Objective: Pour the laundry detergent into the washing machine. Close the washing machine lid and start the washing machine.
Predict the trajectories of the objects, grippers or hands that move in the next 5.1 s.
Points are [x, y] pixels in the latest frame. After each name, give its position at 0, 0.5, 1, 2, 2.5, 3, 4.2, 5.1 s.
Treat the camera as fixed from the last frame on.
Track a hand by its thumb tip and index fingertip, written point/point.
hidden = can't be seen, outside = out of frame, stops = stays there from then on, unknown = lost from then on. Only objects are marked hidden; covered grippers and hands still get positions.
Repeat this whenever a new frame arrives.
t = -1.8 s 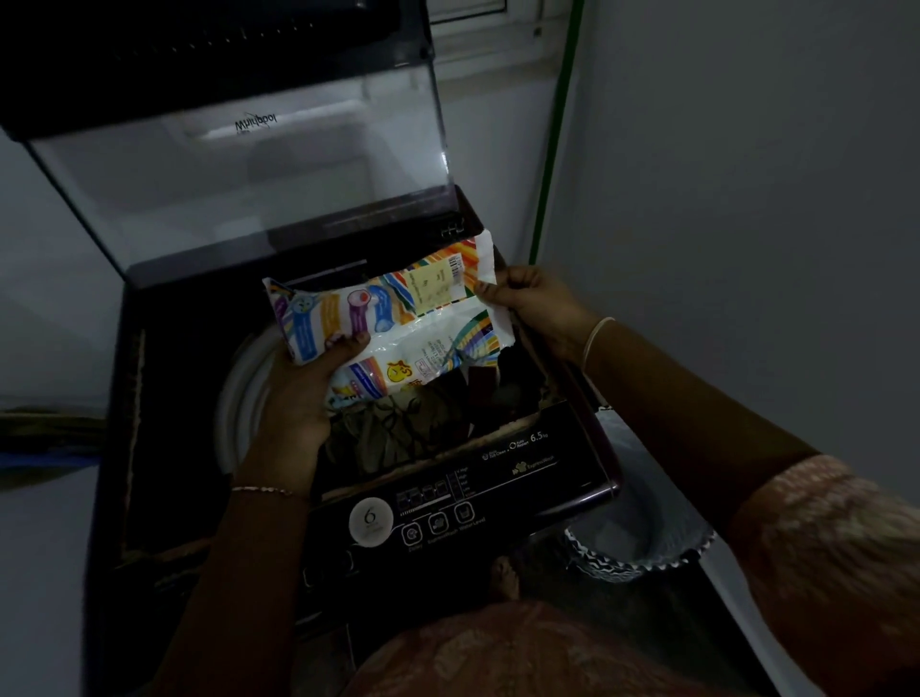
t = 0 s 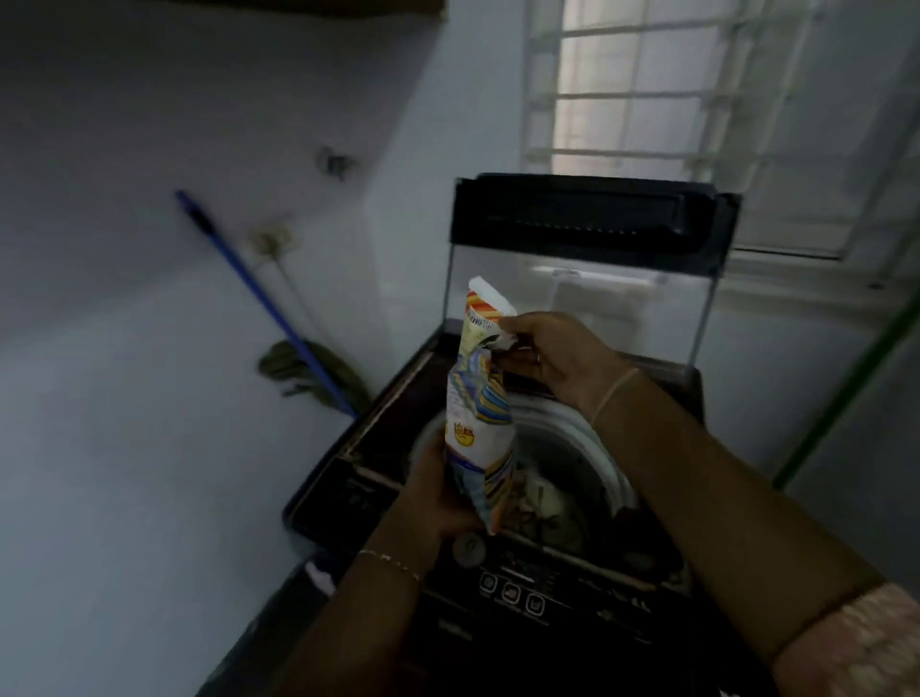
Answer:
colorful detergent packet: [480, 410] [287, 490] [126, 585] [185, 597] [204, 610] [225, 630] [176, 599] hidden
right hand: [498, 325]/[494, 333] [280, 377]/[271, 387] [120, 483]/[119, 490] [195, 587]/[209, 586] [221, 618]/[229, 626] [230, 620]/[241, 623] [190, 584]/[190, 596] [271, 401]/[246, 407]

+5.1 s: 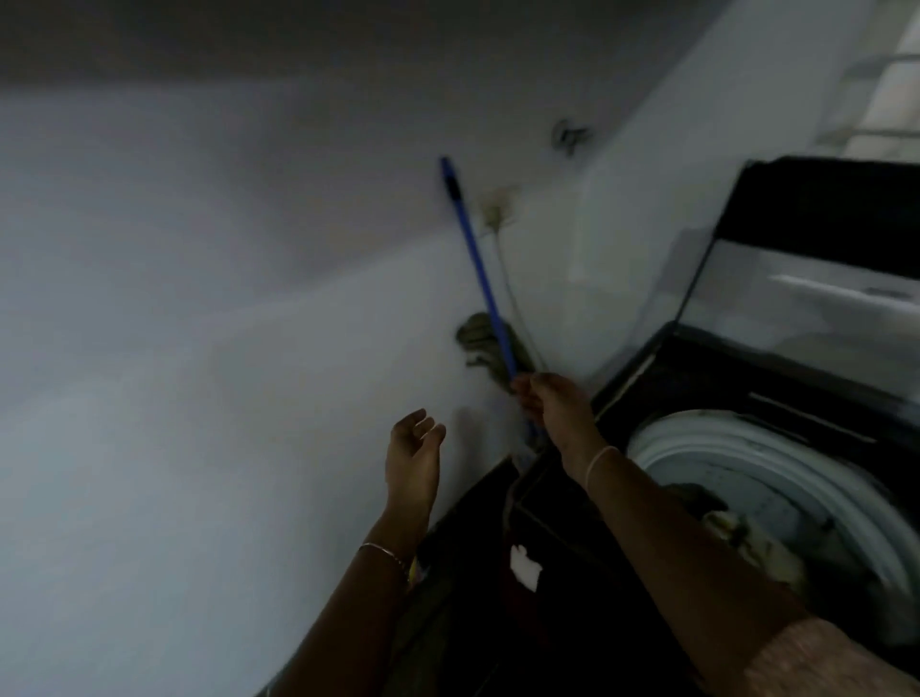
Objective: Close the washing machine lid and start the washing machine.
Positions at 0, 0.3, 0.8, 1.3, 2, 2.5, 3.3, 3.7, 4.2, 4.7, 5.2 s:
glass washing machine lid with black handle: [819, 287] [819, 287] [819, 287] outside outside outside outside [892, 441] [827, 480] [816, 485] [818, 485]
left hand: [443, 425]/[427, 414] [595, 351]/[599, 344] [835, 275]/[836, 257] outside outside outside outside/[858, 293] [807, 464]/[784, 409] [764, 550]/[738, 472] [744, 520]/[714, 488] [740, 516]/[712, 486]
right hand: [531, 382]/[515, 384] [703, 346]/[682, 342] outside/[905, 292] outside outside outside outside [875, 474]/[879, 463] [806, 512]/[829, 536] [813, 547]/[833, 558] [813, 545]/[833, 562]

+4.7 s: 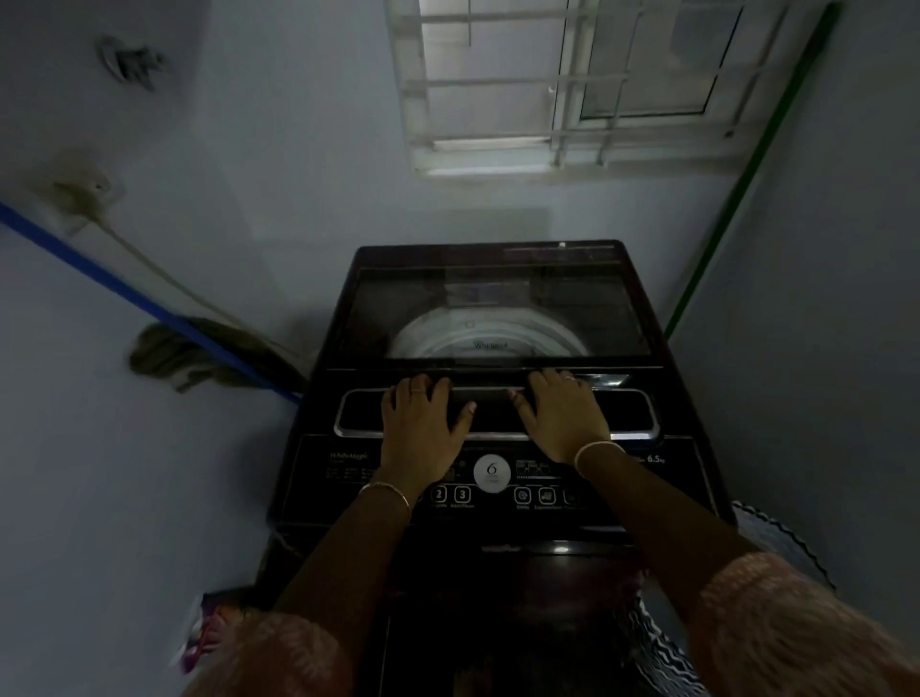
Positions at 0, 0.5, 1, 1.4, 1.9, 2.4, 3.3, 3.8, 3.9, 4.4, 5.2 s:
left hand: [468, 404]/[443, 389] [466, 401]/[441, 387] [432, 402]/[403, 355] [297, 347]/[266, 297] [137, 259]/[95, 212] [125, 226]/[97, 178] unknown
right hand: [516, 394]/[531, 391] [516, 392]/[533, 393] [479, 394]/[481, 351] [355, 333]/[341, 280] [238, 268]/[226, 224] [215, 237]/[196, 211] [244, 264]/[222, 244] [252, 274]/[230, 252] [253, 271]/[233, 249] [258, 253]/[239, 223] [446, 375]/[446, 340]

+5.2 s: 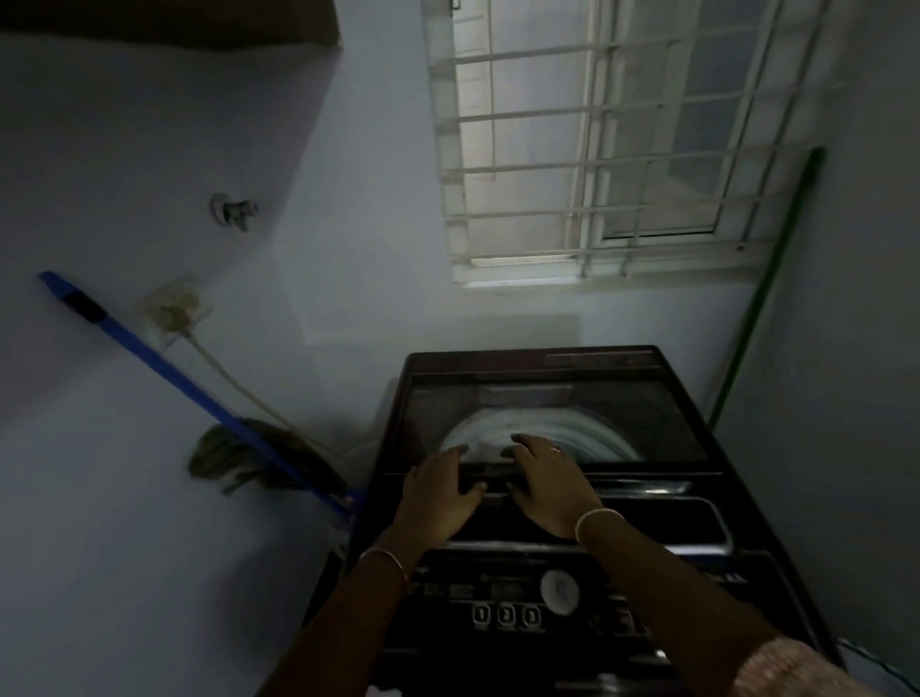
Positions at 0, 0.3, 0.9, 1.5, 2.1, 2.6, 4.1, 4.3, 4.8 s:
left hand: [485, 482]/[464, 446] [514, 564]/[495, 517] [493, 664]/[466, 605] [490, 685]/[479, 603] [489, 685]/[480, 600] [499, 692]/[501, 602] outside/[508, 595] outside/[523, 599] outside/[530, 601]
right hand: [507, 482]/[504, 446] [571, 560]/[585, 501] [629, 662]/[649, 531] [625, 662]/[679, 531] stops

